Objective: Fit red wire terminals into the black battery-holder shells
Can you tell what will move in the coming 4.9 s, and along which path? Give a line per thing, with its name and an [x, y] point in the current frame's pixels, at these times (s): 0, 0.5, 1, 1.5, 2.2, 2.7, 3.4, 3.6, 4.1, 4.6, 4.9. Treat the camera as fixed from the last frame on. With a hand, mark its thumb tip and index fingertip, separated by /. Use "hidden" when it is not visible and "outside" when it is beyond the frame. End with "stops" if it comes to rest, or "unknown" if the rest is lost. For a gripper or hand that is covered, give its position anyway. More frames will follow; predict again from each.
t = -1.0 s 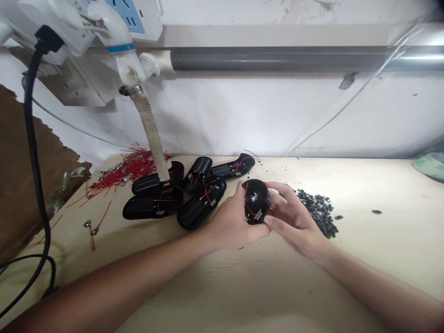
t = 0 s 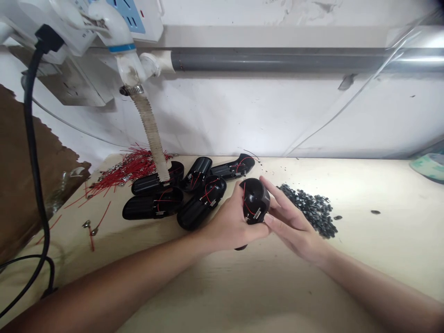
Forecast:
black battery-holder shell: [255, 203] [255, 201] [262, 204] [258, 203] [250, 205] [251, 207] [248, 212] stops
left hand: [271, 227]/[263, 195] [261, 218]/[256, 182] [266, 224]/[263, 185] [266, 221]/[259, 183] [255, 208]/[251, 186] [260, 205]/[254, 192] [257, 205]/[250, 193] [257, 206]/[250, 192] [257, 209]/[250, 194] stops
right hand: [266, 216]/[262, 179] [264, 210]/[261, 181] [266, 212]/[269, 193] [267, 213]/[266, 187] [266, 212]/[263, 205] [266, 214]/[265, 207] [263, 219]/[261, 213] stops

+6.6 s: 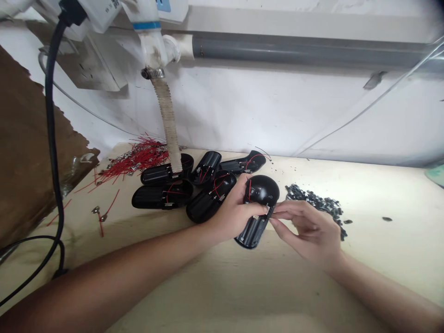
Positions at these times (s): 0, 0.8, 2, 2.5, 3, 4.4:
black battery-holder shell: [258, 211] [262, 204] [268, 201] [266, 203] [265, 202] [276, 224]
left hand: [269, 211]/[263, 191] [266, 205]/[254, 177] [270, 203]/[270, 201] [269, 201]/[265, 201] [270, 200]/[268, 201] [268, 210]/[274, 203]
right hand: [274, 221]/[273, 210] [275, 214]/[275, 182] [276, 215]/[282, 184] [275, 213]/[279, 192] [274, 212]/[279, 201] [277, 212]/[268, 201]

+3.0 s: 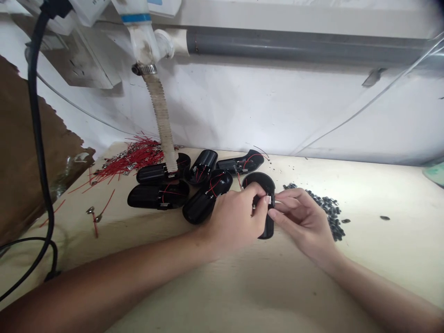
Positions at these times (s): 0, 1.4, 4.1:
black battery-holder shell: [262, 202] [273, 224] [260, 193]
left hand: [267, 200]/[265, 201] [265, 210]/[271, 202] [250, 189]/[258, 182]
right hand: [271, 212]/[276, 201] [274, 211]/[265, 200] [259, 188]/[260, 182]

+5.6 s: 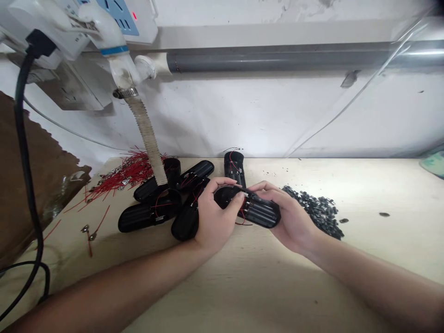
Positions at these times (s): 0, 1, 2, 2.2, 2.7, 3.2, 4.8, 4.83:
black battery-holder shell: [248, 205] [247, 210] [248, 213] [249, 214] stops
left hand: [241, 193]/[235, 183] [246, 194]/[237, 184] [248, 198]/[241, 187] [248, 198]/[244, 188] [249, 202]/[240, 184] [252, 200]/[241, 188] stops
right hand: [257, 193]/[251, 191] [254, 198]/[232, 182] [252, 197]/[233, 181] [253, 199]/[233, 184] [254, 198]/[235, 183] [252, 191]/[235, 184] [250, 189]/[234, 190] [250, 190]/[235, 191]

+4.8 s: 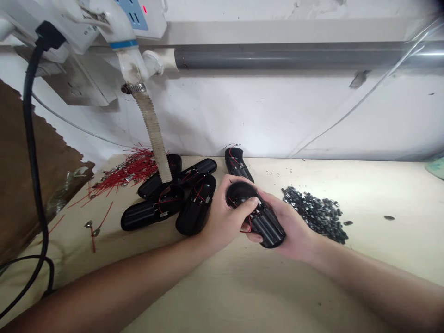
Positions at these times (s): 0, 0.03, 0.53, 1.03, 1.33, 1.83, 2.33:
black battery-holder shell: [257, 215] [257, 215] [256, 214] [253, 208] [237, 207] [229, 210] [209, 214]
black battery-holder shell: [195, 205] [195, 205] [195, 205] [195, 205] [196, 205] [189, 205] [182, 207]
left hand: [257, 198]/[248, 187] [257, 198]/[249, 187] [248, 187]/[233, 177] [305, 326]/[298, 321] [291, 289]/[285, 295] [284, 269]/[281, 270] [287, 256]/[267, 244]
right hand: [255, 189]/[239, 189] [255, 189]/[239, 190] [258, 193]/[241, 184] [253, 193]/[247, 184] [253, 197]/[245, 184] [255, 196]/[236, 193] [255, 203]/[231, 196]

